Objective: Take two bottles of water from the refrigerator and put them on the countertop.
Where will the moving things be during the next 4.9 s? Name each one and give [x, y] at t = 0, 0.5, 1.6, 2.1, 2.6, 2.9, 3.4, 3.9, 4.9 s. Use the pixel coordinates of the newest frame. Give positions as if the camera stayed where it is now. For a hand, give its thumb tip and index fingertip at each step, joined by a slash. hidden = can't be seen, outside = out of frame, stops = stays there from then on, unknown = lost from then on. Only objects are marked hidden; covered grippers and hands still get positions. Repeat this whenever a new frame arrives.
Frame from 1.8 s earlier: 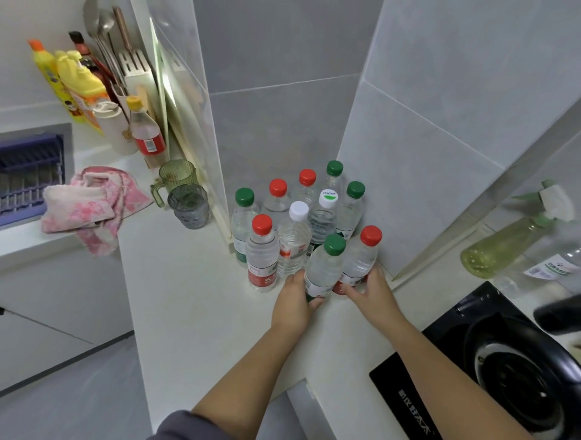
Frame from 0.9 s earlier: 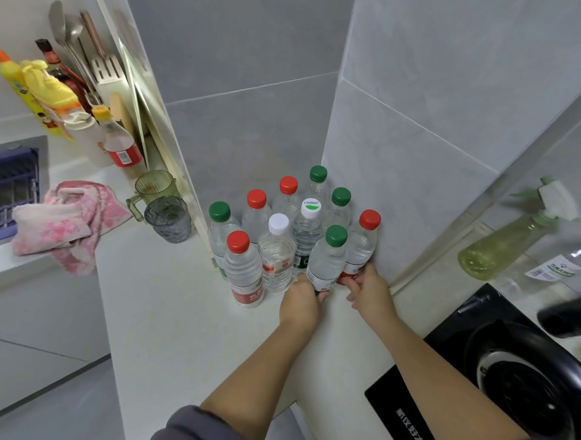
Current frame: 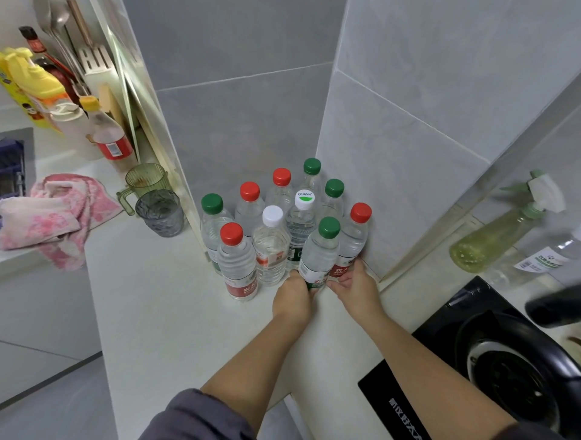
left hand: [314, 286]/[299, 280] [293, 302]/[277, 304] [251, 291]/[206, 254] [228, 375]/[187, 330] outside unknown
right hand: [327, 285]/[342, 264] [313, 293]/[346, 255] [309, 292]/[343, 252] [294, 363]/[325, 311] outside outside unknown

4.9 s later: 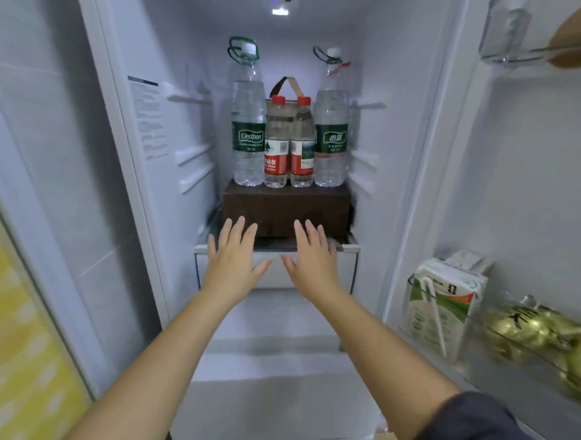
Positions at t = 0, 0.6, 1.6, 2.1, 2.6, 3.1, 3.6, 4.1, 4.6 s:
small red-capped water bottle: [277, 143] [277, 143] [272, 153] [277, 152] [277, 150] [263, 259] [259, 281] [260, 292] [259, 290]
small red-capped water bottle: [302, 143] [302, 143] [303, 151] [305, 151] [308, 154] [317, 257] [323, 283] stops
left hand: [269, 254]/[251, 221] [281, 120]/[272, 96] [280, 100]/[268, 103] [285, 171]/[272, 163] [283, 176]/[267, 168] [269, 283]/[253, 271] [267, 304]/[248, 293] [272, 312]/[247, 297] [269, 309]/[251, 293]
right hand: [284, 252]/[300, 220] [301, 120]/[311, 97] [296, 99]/[306, 96] [289, 162]/[300, 152] [286, 171]/[302, 156] [291, 273]/[308, 256] [296, 300]/[315, 280] [296, 305]/[314, 286] [294, 304]/[320, 280]

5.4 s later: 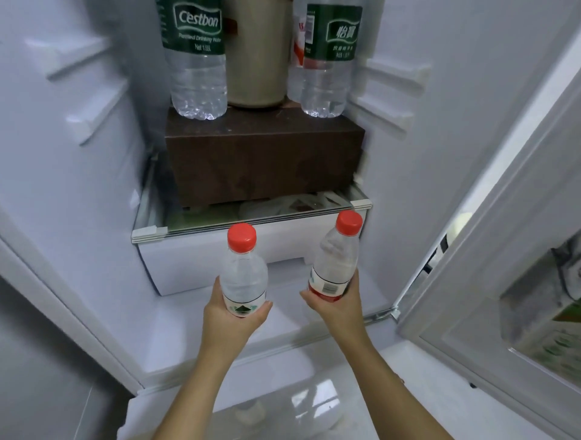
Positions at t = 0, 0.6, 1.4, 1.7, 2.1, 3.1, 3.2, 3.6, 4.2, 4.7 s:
small red-capped water bottle: [243, 277] [285, 289] outside hidden hidden hidden hidden hidden hidden hidden
small red-capped water bottle: [335, 260] [373, 294] hidden hidden hidden hidden hidden hidden hidden hidden
left hand: [268, 306]/[244, 281] [313, 333]/[283, 289] outside unknown
right hand: [300, 294]/[331, 261] [335, 332]/[352, 313] outside unknown

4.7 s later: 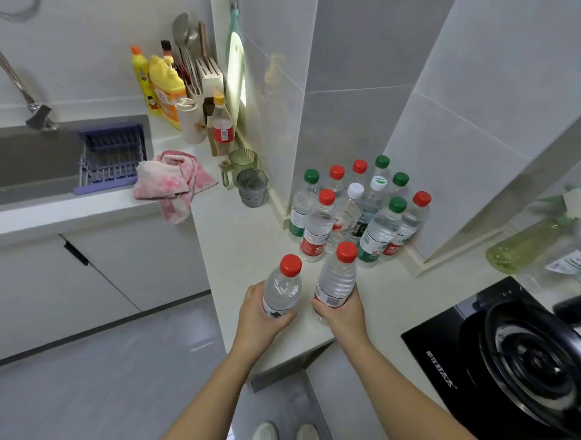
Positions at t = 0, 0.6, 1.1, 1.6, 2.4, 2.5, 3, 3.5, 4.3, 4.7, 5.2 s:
small red-capped water bottle: [281, 290] [281, 293] [305, 275] [330, 254] stops
small red-capped water bottle: [337, 279] [338, 282] [354, 264] [364, 250] [360, 235] stops
left hand: [296, 313]/[282, 284] [292, 318]/[281, 301] [312, 300]/[300, 280] [332, 279]/[316, 264] [325, 280]/[287, 242] [319, 275]/[282, 232] [320, 274]/[297, 223] [312, 270]/[296, 228] [310, 211]/[305, 212] [303, 217]/[303, 212] [293, 267]/[275, 254]
right hand: [314, 303]/[330, 286] [314, 304]/[329, 291] [330, 286]/[346, 278] [339, 275]/[361, 269] [340, 277]/[368, 260] [337, 283]/[376, 260] [320, 272]/[379, 255] [359, 279]/[386, 266] [381, 244]/[399, 240] [379, 247]/[399, 241] [365, 275]/[381, 262]

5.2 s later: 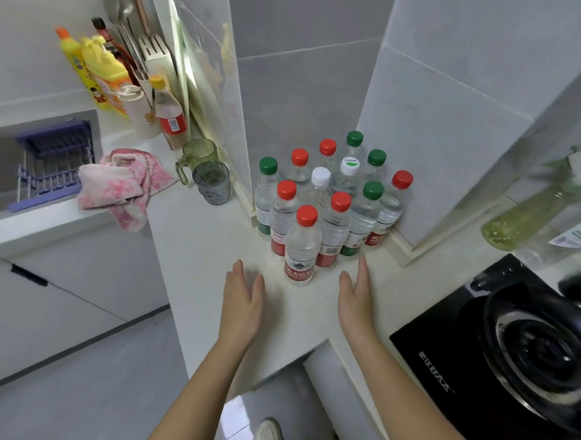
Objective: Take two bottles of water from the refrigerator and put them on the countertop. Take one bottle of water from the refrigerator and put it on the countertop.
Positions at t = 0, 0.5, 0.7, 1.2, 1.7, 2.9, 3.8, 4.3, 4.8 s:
left hand: [257, 275]/[238, 260] [221, 410]/[176, 374] outside unknown
right hand: [344, 274]/[362, 256] [292, 361]/[292, 312] [229, 428]/[221, 365] outside unknown

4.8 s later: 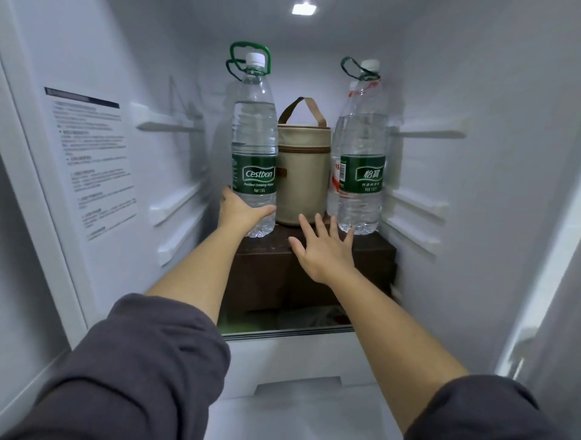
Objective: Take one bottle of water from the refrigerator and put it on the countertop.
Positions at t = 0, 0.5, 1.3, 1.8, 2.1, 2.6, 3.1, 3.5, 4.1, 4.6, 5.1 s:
large Cestbon water bottle with green handle: [255, 151] [256, 155] [257, 157] [270, 155] [311, 157] [334, 170] [425, 223] hidden hidden hidden hidden
left hand: [274, 207]/[232, 188] [278, 218]/[241, 200] [277, 226]/[241, 209] [280, 231]/[245, 203] [291, 235]/[259, 190] [297, 242]/[271, 194] [368, 345]/[326, 257] outside unknown
right hand: [292, 235]/[302, 213] [291, 236]/[302, 214] [243, 87]/[288, 89] [243, 98]/[282, 90] [310, 77]/[329, 87] [366, 101]/[369, 106] [508, 94]/[513, 89] unknown

